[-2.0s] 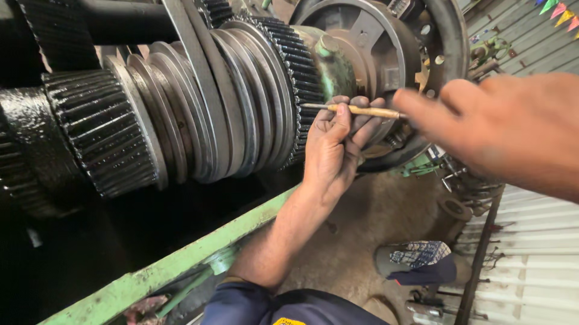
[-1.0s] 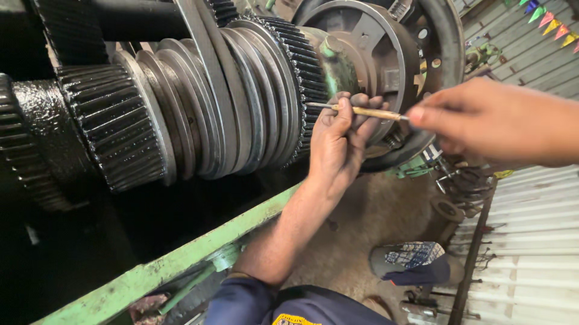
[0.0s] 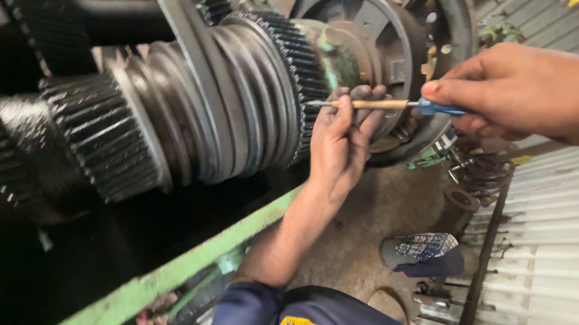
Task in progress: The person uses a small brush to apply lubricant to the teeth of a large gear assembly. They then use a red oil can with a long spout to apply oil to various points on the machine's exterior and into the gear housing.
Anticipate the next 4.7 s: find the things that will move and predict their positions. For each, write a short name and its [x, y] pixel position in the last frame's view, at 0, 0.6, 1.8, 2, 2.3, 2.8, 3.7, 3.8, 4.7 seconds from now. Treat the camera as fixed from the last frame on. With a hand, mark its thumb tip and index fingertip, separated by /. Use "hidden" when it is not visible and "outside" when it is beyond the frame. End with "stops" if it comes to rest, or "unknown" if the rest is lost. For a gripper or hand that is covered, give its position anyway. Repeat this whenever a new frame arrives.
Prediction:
left hand: [343, 99]/[349, 94] [342, 94]/[351, 92] [336, 98]/[347, 99] [334, 98]/[343, 93] [333, 95]/[344, 97] [333, 95]/[342, 95] [342, 104]/[362, 97] [344, 104]/[364, 106] [346, 102]/[367, 104]
right hand: [431, 101]/[439, 111] [438, 120]/[428, 90] [442, 115]/[414, 81] [414, 126]/[422, 108] [437, 128]/[421, 94] [443, 116]/[418, 85] [453, 125]/[399, 115] [451, 131]/[399, 118] [414, 119]/[409, 113]

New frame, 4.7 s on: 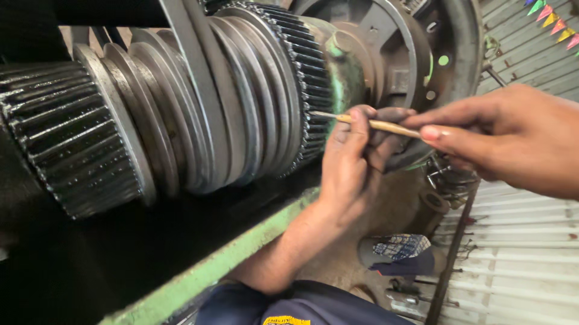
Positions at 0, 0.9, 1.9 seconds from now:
screwdriver with blue handle and yellow-sleeved shaft: [396, 129] [379, 122] [277, 194]
large steel wheel rim with chuck: [439, 65] [439, 65] [407, 87]
left hand: [352, 111]/[374, 115] [332, 109]/[353, 111] [278, 182]/[279, 183]
right hand: [422, 136]/[415, 128] [410, 148]/[402, 127] [421, 34]/[436, 20]

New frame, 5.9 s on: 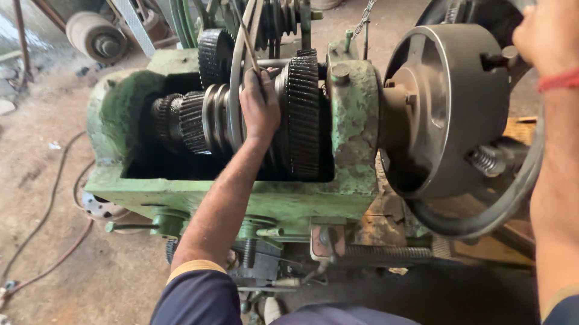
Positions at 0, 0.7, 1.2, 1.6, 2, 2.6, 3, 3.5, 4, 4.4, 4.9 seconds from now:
screwdriver with blue handle and yellow-sleeved shaft: [254, 63] [257, 83] [263, 83] [262, 76] [265, 75] [263, 85] [264, 84] [258, 80] [239, 86] [345, 139] [360, 139]
large steel wheel rim with chuck: [523, 113] [552, 92] [551, 107] [557, 105] [564, 102] [561, 101] [559, 102] [561, 115] [561, 111] [557, 85] [557, 85]
left hand: [265, 72]/[268, 71] [268, 91]/[270, 89] [272, 93]/[273, 92] [274, 86]/[267, 85] [275, 86]/[274, 88] [272, 93]/[275, 91] [272, 93]/[273, 92] [270, 94]/[269, 98] [260, 96]/[266, 95] [354, 131]/[375, 128] [335, 115]/[352, 115]
right hand: [543, 6]/outside [556, 72]/[567, 70] [549, 53]/[561, 56] unknown

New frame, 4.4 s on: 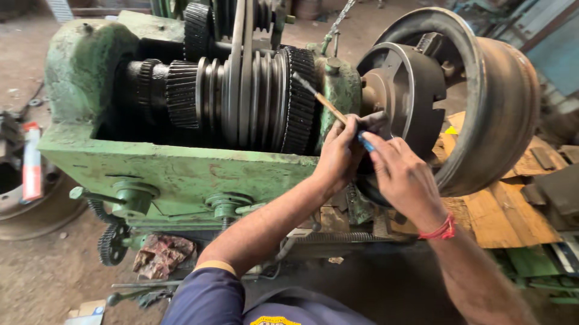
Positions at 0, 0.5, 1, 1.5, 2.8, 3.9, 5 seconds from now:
screwdriver with blue handle and yellow-sleeved shaft: [342, 117] [351, 120] [363, 104] [355, 94] [362, 103] [347, 85] hidden
left hand: [346, 113]/[361, 113] [323, 102]/[337, 104] [333, 93]/[345, 97] [326, 94]/[339, 95] [330, 98]/[344, 95] [331, 86]/[353, 84] [194, 232]/[191, 234]
right hand: [375, 154]/[373, 135] [381, 140]/[379, 121] [377, 116]/[389, 107] [369, 98]/[373, 84] [426, 116]/[377, 108] [359, 89]/[352, 84] [335, 292]/[331, 281]

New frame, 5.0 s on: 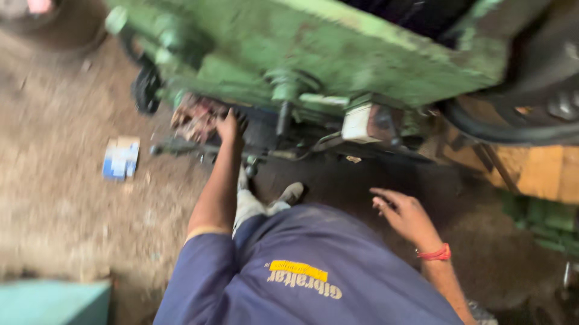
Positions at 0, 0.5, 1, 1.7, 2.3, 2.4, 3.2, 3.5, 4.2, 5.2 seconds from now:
large steel wheel rim with chuck: [529, 72] [529, 72] [529, 72] [529, 72] [529, 72] [529, 72] [529, 72] [571, 6] outside outside
left hand: [232, 101]/[227, 102] [267, 145]/[269, 141] [323, 181]/[324, 178] [410, 203]/[407, 201] [456, 214]/[456, 207] [464, 211]/[460, 204] [504, 200]/[493, 189] outside outside [377, 186]/[369, 182]
right hand: [375, 203]/[372, 191] [348, 235]/[347, 230] [381, 251]/[380, 247] [417, 249]/[415, 249] [466, 260]/[461, 256] [482, 255]/[478, 250] [498, 208]/[493, 202] [576, 175]/[573, 168] [557, 183]/[553, 175] [488, 196]/[482, 191]

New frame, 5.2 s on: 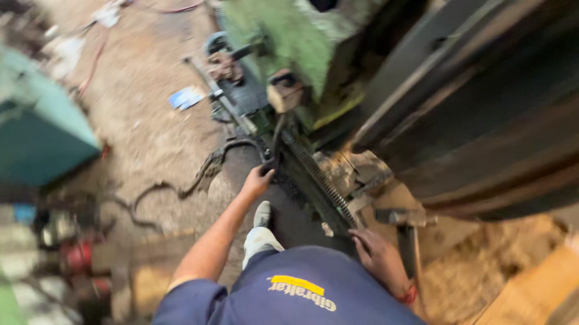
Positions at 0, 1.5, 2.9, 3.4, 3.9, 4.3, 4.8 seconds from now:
left hand: [279, 166]/[278, 165] [334, 324]/[333, 318] outside unknown
right hand: [356, 242]/[353, 232] outside outside outside outside outside outside

